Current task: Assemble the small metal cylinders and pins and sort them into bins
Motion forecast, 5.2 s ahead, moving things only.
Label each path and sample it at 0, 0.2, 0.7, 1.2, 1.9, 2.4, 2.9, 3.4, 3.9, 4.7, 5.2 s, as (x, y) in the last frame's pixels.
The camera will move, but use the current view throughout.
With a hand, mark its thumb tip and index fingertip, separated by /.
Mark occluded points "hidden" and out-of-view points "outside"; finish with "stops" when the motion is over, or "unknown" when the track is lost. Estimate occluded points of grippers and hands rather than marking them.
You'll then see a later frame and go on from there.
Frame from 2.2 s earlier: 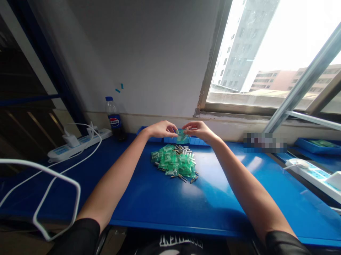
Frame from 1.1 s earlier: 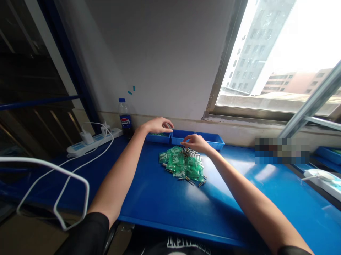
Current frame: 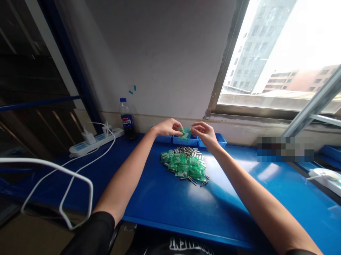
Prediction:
small green plastic bag: (185, 134) (182, 132) (161, 133) hidden hidden hidden hidden hidden hidden hidden hidden
small green plastic bag: hidden hidden (180, 157) (180, 147) (173, 134) hidden hidden hidden hidden hidden hidden
small green plastic bag: (165, 157) (165, 157) (165, 157) (165, 157) (165, 157) (165, 157) (165, 156) (178, 144) (178, 139) hidden hidden
left hand: (184, 136)/(183, 134) (181, 132)/(181, 127) (172, 124)/(170, 123) (181, 143)/(181, 141) (171, 134)/(171, 132) (168, 145)/(168, 142) (164, 155)/(166, 150) (181, 142)/(179, 139) (178, 141)/(179, 138) (169, 137)/(170, 135) (174, 143)/(176, 142)
right hand: (191, 129)/(192, 127) (191, 130)/(191, 128) (181, 159)/(179, 151) (183, 147)/(181, 141) (184, 136)/(183, 138) (184, 137)/(184, 139) (183, 138)/(184, 141) (180, 147)/(183, 149) (180, 144)/(183, 147) (181, 144)/(183, 146) (179, 170)/(182, 160)

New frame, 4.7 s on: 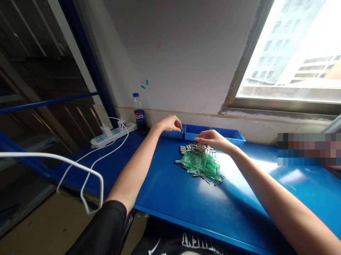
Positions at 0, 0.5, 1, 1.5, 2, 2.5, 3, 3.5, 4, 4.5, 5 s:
small green plastic bag: hidden (190, 158) (190, 155) (199, 138) (195, 134) (175, 129) (175, 129) (175, 129) hidden hidden hidden
left hand: (181, 132)/(182, 130) (186, 139)/(188, 137) (189, 137)/(189, 136) (195, 138)/(194, 138) (194, 132)/(192, 132) (179, 119)/(177, 119) (184, 123)/(182, 123) (184, 125)/(182, 124) (187, 138)/(187, 137) (186, 138)/(187, 137) (185, 142)/(185, 140)
right hand: (194, 140)/(196, 142) (192, 167)/(194, 156) (192, 151)/(197, 150) (197, 131)/(202, 134) (197, 132)/(199, 132) (199, 132)/(200, 133) (198, 132)/(198, 133) (197, 133)/(197, 134) (196, 135)/(197, 136) stops

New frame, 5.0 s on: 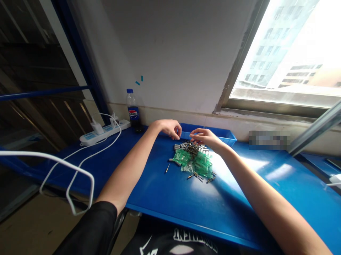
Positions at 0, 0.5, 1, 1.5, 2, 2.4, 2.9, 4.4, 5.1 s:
small metal pin: (167, 168) (167, 168) (167, 168) (163, 164) (193, 140) (199, 139) (217, 129) hidden hidden
small green plastic bag: hidden hidden hidden hidden (181, 158) (181, 158) (182, 158) (186, 150) (198, 135)
left hand: (179, 140)/(179, 139) (179, 146)/(180, 142) (174, 164)/(177, 151) (167, 166)/(177, 156) (193, 141)/(196, 134) (195, 140)/(197, 134) (182, 156)/(187, 147) (189, 145)/(188, 144) (196, 133)/(195, 131)
right hand: (190, 135)/(190, 136) (188, 139)/(189, 139) (189, 139)/(190, 140) (189, 139)/(190, 140) (195, 147)/(192, 147) (199, 141)/(200, 144) (213, 130)/(214, 131) (201, 139)/(200, 138) (204, 136)/(203, 137)

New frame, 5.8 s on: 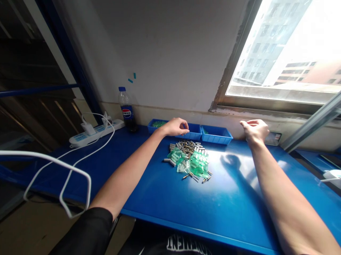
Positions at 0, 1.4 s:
left hand: (189, 133)/(188, 132) (265, 148)/(250, 134)
right hand: (241, 122)/(245, 123) (277, 146)/(279, 139)

